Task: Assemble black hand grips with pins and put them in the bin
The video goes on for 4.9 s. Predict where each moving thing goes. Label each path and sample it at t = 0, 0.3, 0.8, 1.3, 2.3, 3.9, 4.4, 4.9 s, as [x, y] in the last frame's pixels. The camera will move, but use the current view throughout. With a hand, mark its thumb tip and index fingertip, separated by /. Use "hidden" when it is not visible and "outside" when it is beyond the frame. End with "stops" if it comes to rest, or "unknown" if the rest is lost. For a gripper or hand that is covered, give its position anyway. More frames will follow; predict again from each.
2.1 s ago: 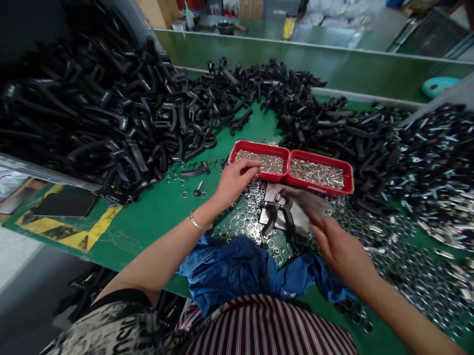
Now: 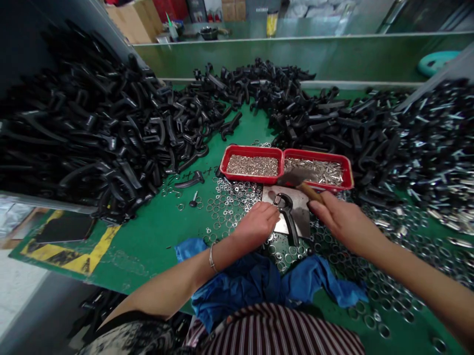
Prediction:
wooden-handled hammer: [313, 194] [313, 201] [328, 225] [348, 256] stops
black hand grip: [285, 212] [287, 214] [267, 221] [159, 230] stops
black slotted grip handle: [190, 181] [190, 181] [190, 181] [190, 181] [190, 181] [190, 181] [196, 174] [223, 199]
blue cloth: [256, 281] [256, 281] [256, 281] [256, 281] [265, 282] [261, 289] stops
left hand: [280, 221]/[280, 217] [283, 225]/[280, 218] [257, 226]/[252, 222] [200, 286]/[203, 257] [225, 292]/[231, 273] [223, 208]/[231, 193] [195, 179]/[194, 175] [225, 204]/[222, 202]

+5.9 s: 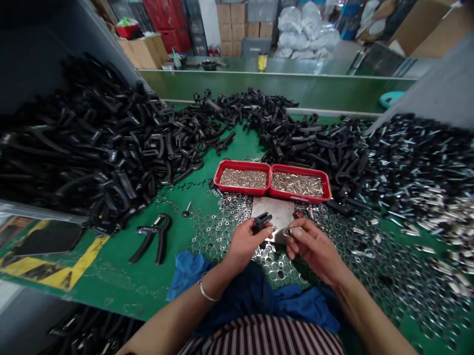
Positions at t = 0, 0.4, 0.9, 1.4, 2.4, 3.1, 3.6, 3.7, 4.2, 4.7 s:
black slotted grip handle: [260, 223] [261, 230] [251, 221] [259, 230] [251, 232] [267, 226] [274, 209] [275, 214] stops
steel coil spring: [289, 232] [279, 237] [296, 220] [281, 227] [246, 220] [263, 216] [256, 188] [258, 193] [261, 196] [267, 199]
black-knobbed adjusting screw: hidden hidden hidden hidden hidden hidden hidden hidden [357, 206] [288, 212]
left hand: [276, 229]/[272, 226] [273, 236]/[271, 233] [256, 227]/[255, 214] [265, 236]/[262, 222] [256, 221]/[258, 227] [272, 219]/[274, 222] [267, 186]/[271, 191] [270, 190]/[272, 194] [271, 194]/[274, 199] unknown
right hand: [297, 231]/[294, 229] [286, 234]/[280, 233] [292, 226]/[289, 215] [278, 231]/[277, 224] [279, 251]/[278, 253] [277, 236]/[281, 232] [337, 222]/[332, 217] [384, 217]/[377, 212] [363, 201]/[362, 199] [290, 218]/[292, 214]

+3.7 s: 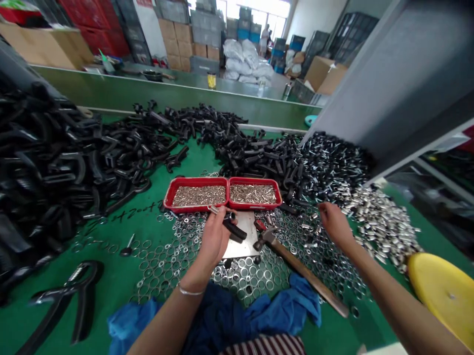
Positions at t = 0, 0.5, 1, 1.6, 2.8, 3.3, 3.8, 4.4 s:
wooden-handled hammer: [296, 264] [296, 264] [296, 264] [296, 264] [296, 264] [274, 249] [286, 250] [286, 244]
black slotted grip handle: [234, 229] [233, 232] [236, 231] [238, 230] [228, 248] [240, 225] [227, 234] [233, 234]
steel coil spring: [215, 210] [218, 212] [224, 215] [232, 218] [222, 241] [233, 232] [241, 225] [242, 226]
black-knobbed adjusting screw: hidden [298, 207] [245, 225] [244, 233] [234, 251] hidden hidden hidden
right hand: [317, 211]/[313, 208] [301, 202]/[300, 200] [247, 230]/[249, 226] [245, 226]/[246, 250] [236, 249]/[237, 267] [268, 260]/[265, 260] [287, 256]/[287, 251] [282, 253]/[280, 253]

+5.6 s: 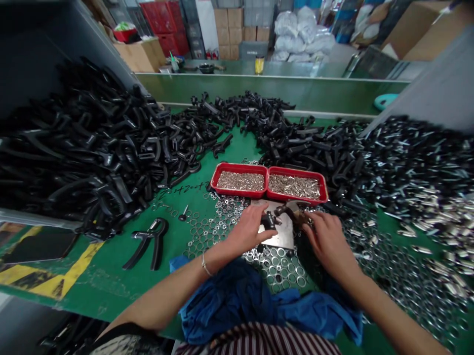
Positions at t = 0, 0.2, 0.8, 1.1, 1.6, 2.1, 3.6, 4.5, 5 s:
wooden-handled hammer: [305, 223] [341, 258] stops
black slotted grip handle: [268, 223] [281, 237] [286, 244] [282, 232] [281, 245] [285, 251] [269, 239] [277, 233] [272, 231]
black hooked grip handle: hidden hidden hidden [198, 169] [244, 224] [265, 234] [257, 225] [270, 216] [268, 215]
steel coil spring: [277, 221] [282, 224] [308, 237] [297, 222] [287, 226] [278, 230] [277, 221] stops
left hand: [279, 235]/[273, 206] [290, 255]/[279, 219] [190, 172]/[194, 169] [195, 171]/[198, 171] [246, 202]/[251, 207] [274, 218]/[278, 229] [279, 182]/[277, 184] [278, 238]/[269, 217] [266, 234]/[269, 215]
right hand: [304, 228]/[303, 217] [295, 227]/[290, 222] [302, 237]/[301, 231] [299, 217]/[295, 215] [282, 221]/[283, 225] [285, 224]/[287, 229] [292, 185]/[294, 186] [292, 176]/[292, 177] [294, 211]/[295, 213]

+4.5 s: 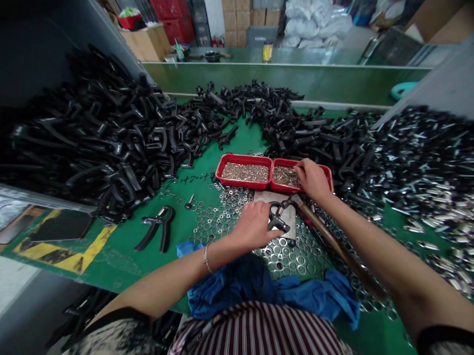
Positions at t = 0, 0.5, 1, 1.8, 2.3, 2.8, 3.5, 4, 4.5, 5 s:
wooden-handled hammer: [328, 239] [328, 239] [328, 239] [315, 222] [314, 219] [316, 223] [336, 228] [362, 239] [367, 250] [367, 250]
black slotted grip handle: [278, 223] [274, 220] [266, 222] [266, 222] [268, 222] [273, 223] [273, 221] [255, 218] [257, 218] [265, 220]
black hooked grip handle: [273, 206] [270, 205] [261, 207] [261, 207] [270, 204] [274, 204] [268, 205] [272, 215] [273, 216] [280, 223]
steel coil spring: [280, 211] [278, 210] [278, 208] [278, 210] hidden hidden [278, 210] [262, 198] [265, 198] [271, 205]
left hand: [280, 227]/[272, 207] [268, 223]/[271, 206] [278, 173]/[279, 174] [281, 191]/[283, 193] [272, 207]/[269, 210] [274, 211]/[271, 213] [272, 221]/[270, 193] [261, 210]/[263, 203] [263, 213]/[265, 206] [270, 224]/[267, 209]
right hand: [296, 168]/[296, 168] [296, 202]/[297, 204] [285, 202]/[287, 205] [309, 222]/[315, 227] [314, 227]/[315, 225] [313, 228]/[313, 225] [330, 232]/[328, 236] [319, 234]/[312, 225] [291, 264]/[276, 251] [308, 220]/[314, 219]

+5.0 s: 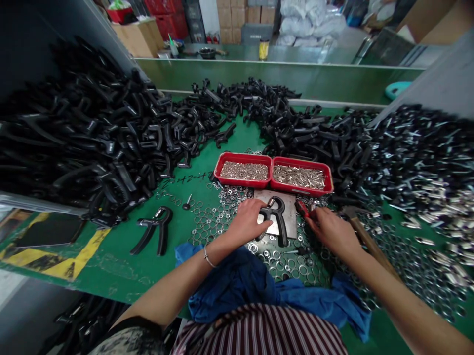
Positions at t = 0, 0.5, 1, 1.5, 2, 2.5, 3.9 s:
red-handled tool: [303, 209] [295, 202] [284, 188] [285, 188] [285, 182] [294, 194] [307, 211]
right hand: [309, 217]/[313, 217] [301, 213]/[308, 213] [289, 195]/[290, 193] [284, 199]/[285, 199] [284, 188]/[284, 192] [288, 200]/[289, 200] [259, 173]/[260, 176]

